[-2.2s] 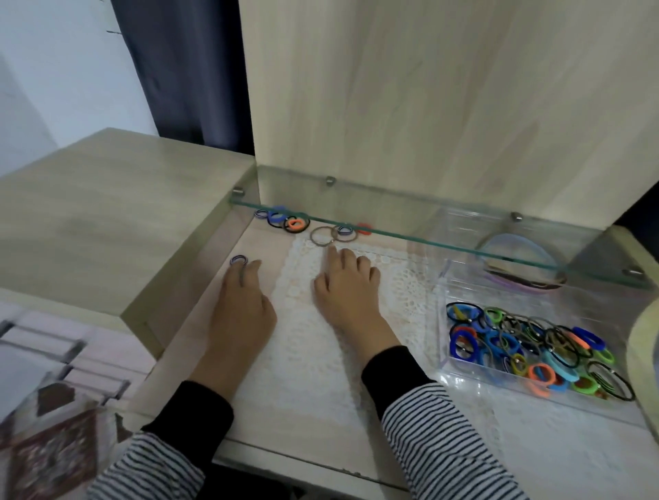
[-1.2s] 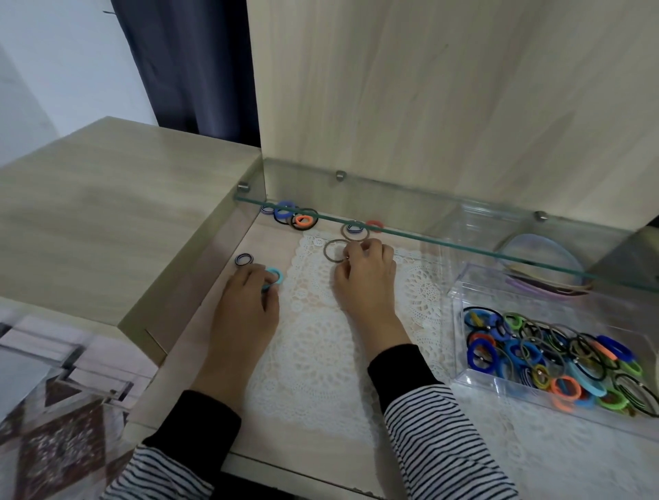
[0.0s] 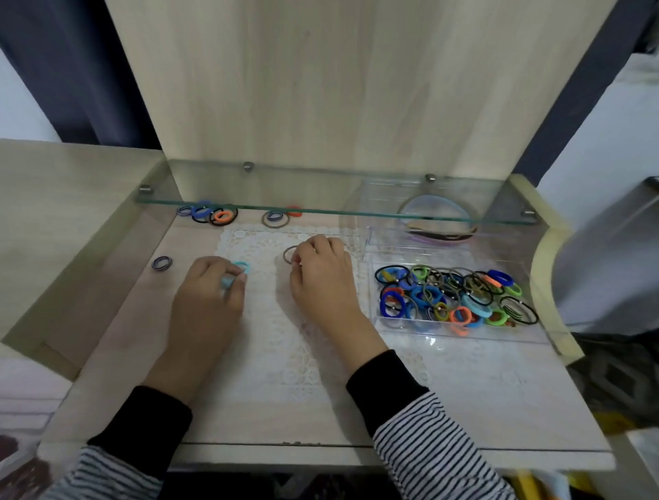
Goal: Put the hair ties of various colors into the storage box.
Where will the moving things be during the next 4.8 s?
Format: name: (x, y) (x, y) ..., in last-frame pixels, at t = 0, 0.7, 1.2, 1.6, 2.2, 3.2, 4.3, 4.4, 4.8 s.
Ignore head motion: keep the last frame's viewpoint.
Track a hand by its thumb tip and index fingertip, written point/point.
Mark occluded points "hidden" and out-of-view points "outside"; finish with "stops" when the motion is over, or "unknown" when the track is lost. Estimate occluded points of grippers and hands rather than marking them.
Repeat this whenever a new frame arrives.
turquoise hair tie: (237, 271) (421, 278) (447, 278) stops
thin brown beaded hair tie: (295, 255) (468, 269) (507, 294) (506, 285) hidden hidden hidden hidden hidden
small striped hair tie: (162, 264) (162, 264) (162, 264) (162, 264) (162, 264) (162, 264) (198, 253) stops
thin brown hair tie: (275, 219) (275, 219) (275, 219) (275, 219) (275, 219) (275, 219) (275, 234) stops
left hand: (235, 278)/(233, 277) (425, 282)/(422, 282) (451, 279)/(448, 280) (451, 282)/(450, 272) (414, 267)/(421, 263) (216, 274)/(165, 254) (197, 264)/(199, 257) stops
right hand: (303, 269)/(302, 263) (472, 270)/(466, 271) (498, 311)/(493, 315) (507, 291)/(502, 290) (459, 266)/(458, 253) (264, 259)/(284, 228) (283, 242)/(281, 236) (283, 241)/(281, 236) (284, 239)/(288, 236)

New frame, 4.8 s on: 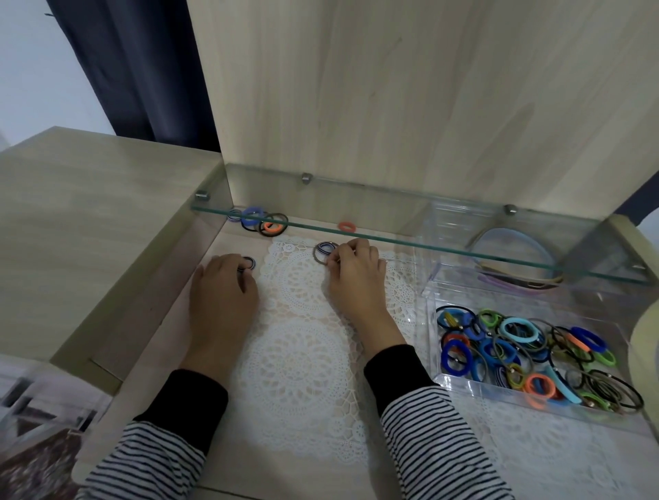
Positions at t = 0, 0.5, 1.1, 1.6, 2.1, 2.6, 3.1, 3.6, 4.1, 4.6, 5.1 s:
small striped hair tie: (247, 264) (253, 258) (332, 267) (476, 323) (484, 333) stops
thin brown hair tie: (326, 253) (331, 247) (374, 268) (541, 293) (573, 341) hidden hidden hidden hidden hidden hidden
left hand: (242, 275)/(247, 268) (248, 268)/(254, 266) (329, 277)/(327, 273) (475, 328)/(471, 328) (491, 332)/(487, 332) (483, 319)/(483, 309) (359, 300)/(354, 275) (310, 288)/(295, 260) (291, 253)/(276, 236) (269, 234)/(269, 234) (273, 240)/(274, 237)
right hand: (334, 260)/(338, 256) (339, 260)/(337, 256) (391, 287)/(390, 283) (557, 316)/(559, 310) (601, 349)/(596, 343) (590, 339)/(581, 329) (425, 294)/(425, 280) (342, 304)/(350, 279) (320, 276)/(333, 245) (331, 262)/(326, 247) (334, 263)/(332, 253)

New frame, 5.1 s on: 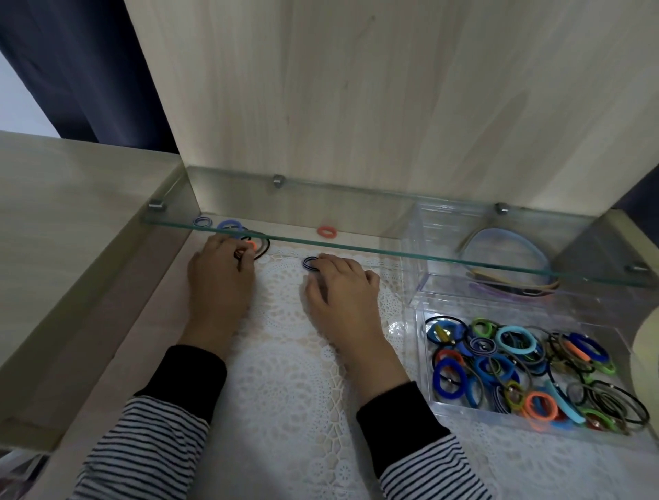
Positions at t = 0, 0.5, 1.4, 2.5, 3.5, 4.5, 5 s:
small striped hair tie: (312, 264) (312, 265) (319, 279) (571, 341) (561, 347) stops
orange hair tie: (251, 245) (250, 244) (292, 292) (547, 377) (535, 376) stops
left hand: (245, 250)/(247, 246) (245, 247)/(245, 247) (291, 297)/(284, 292) (545, 377)/(543, 374) (356, 322)/(351, 295) (257, 274)/(237, 253) (243, 268)/(235, 255)
right hand: (313, 275)/(310, 262) (318, 275)/(310, 264) (328, 289)/(331, 282) (589, 344)/(577, 339) (413, 321)/(408, 295) (309, 275)/(325, 245) (317, 250)/(327, 232)

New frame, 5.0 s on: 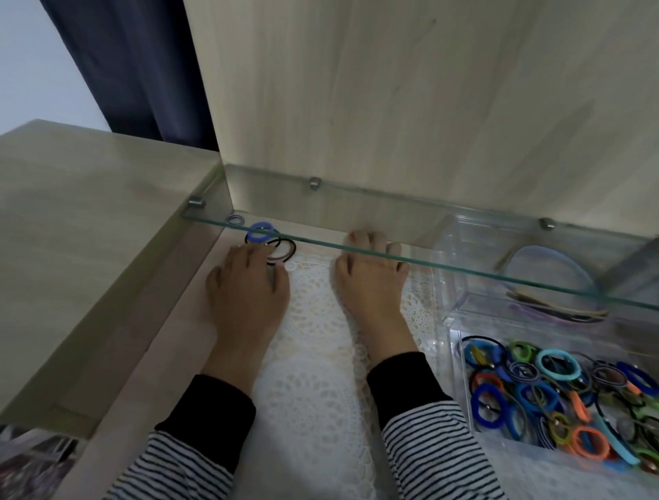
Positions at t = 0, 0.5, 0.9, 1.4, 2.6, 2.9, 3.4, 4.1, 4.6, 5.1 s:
small red hair tie: (357, 239) (354, 240) (350, 243) (354, 263) (520, 332) (598, 360) (652, 406) (658, 411) stops
black hair tie: (278, 250) (275, 252) (288, 259) (296, 277) (476, 314) (537, 374) (565, 424) (571, 422) stops
left hand: (275, 269)/(266, 254) (277, 271)/(261, 252) (273, 265)/(273, 256) (280, 272)/(278, 266) (475, 322)/(486, 316) (539, 381)/(556, 384) (575, 434)/(585, 438) (450, 333)/(445, 310) (311, 306)/(294, 276) (268, 276)/(255, 257)
right hand: (348, 255)/(359, 237) (352, 257)/(354, 241) (355, 249)/(352, 243) (364, 267)/(363, 267) (551, 342)/(539, 339) (634, 368)/(617, 362) outside (569, 353)/(570, 347) (348, 341)/(351, 307) (314, 290)/(317, 256)

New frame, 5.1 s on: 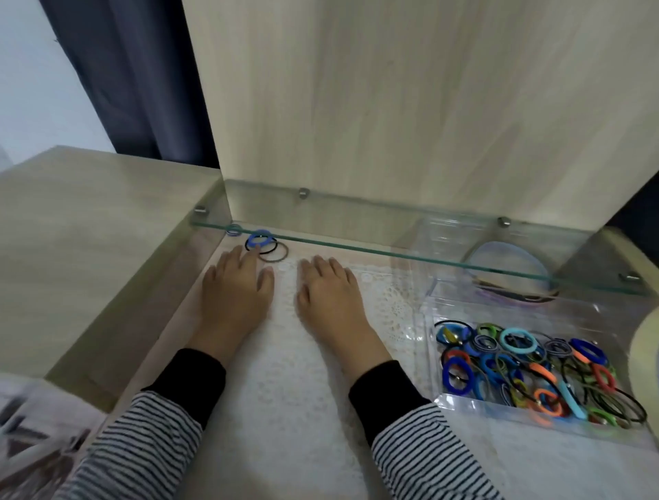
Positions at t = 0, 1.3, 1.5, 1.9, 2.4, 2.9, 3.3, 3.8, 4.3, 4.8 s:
blue hair tie: (261, 239) (280, 252) (308, 267) (385, 294) (458, 343) (456, 337) stops
thin brown hair tie: (273, 252) (319, 280) (336, 288) (411, 295) (553, 331) (582, 354) hidden hidden hidden hidden
left hand: (263, 276)/(251, 261) (270, 262)/(270, 256) (299, 282)/(297, 274) (376, 306)/(373, 301) (453, 347)/(454, 344) (446, 341)/(446, 336) (452, 333)/(448, 317) (327, 313)/(311, 278) (268, 285)/(245, 264) (253, 257)/(238, 236)
right hand: (304, 286)/(307, 257) (332, 293)/(331, 283) (352, 298)/(348, 290) (414, 299)/(421, 296) (564, 337)/(566, 339) (607, 364)/(606, 350) (584, 334)/(577, 331) (389, 313)/(388, 293) (310, 309)/(311, 302) (283, 269)/(280, 236)

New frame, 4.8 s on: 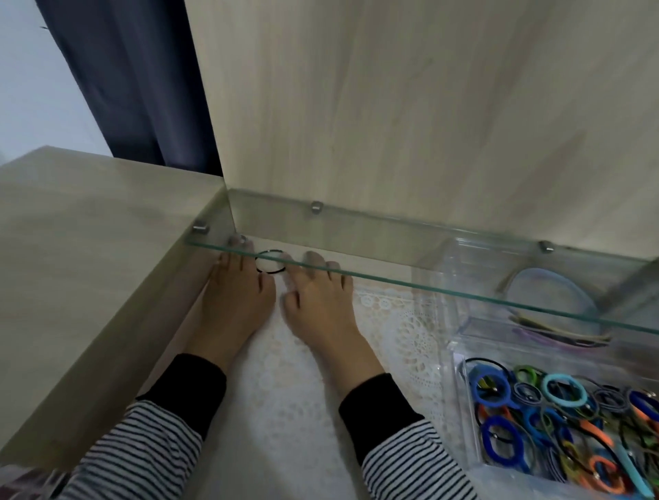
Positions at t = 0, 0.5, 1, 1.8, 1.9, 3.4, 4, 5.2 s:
thin black hair tie: (272, 262) (287, 268) (310, 288) (364, 336) (379, 340) hidden hidden hidden
small striped hair tie: (239, 240) (250, 251) (261, 262) (309, 294) (328, 301) hidden hidden hidden
left hand: (259, 277)/(242, 250) (256, 273)/(256, 253) (254, 268)/(254, 269) (306, 304)/(307, 302) (326, 311)/(326, 310) (586, 454)/(585, 401) outside/(591, 428) (501, 472)/(460, 383)
right hand: (292, 293)/(289, 254) (298, 290)/(298, 274) (327, 302)/(325, 295) (388, 359)/(379, 334) (401, 364)/(395, 336) (607, 420)/(593, 378) (586, 424)/(580, 381) outside

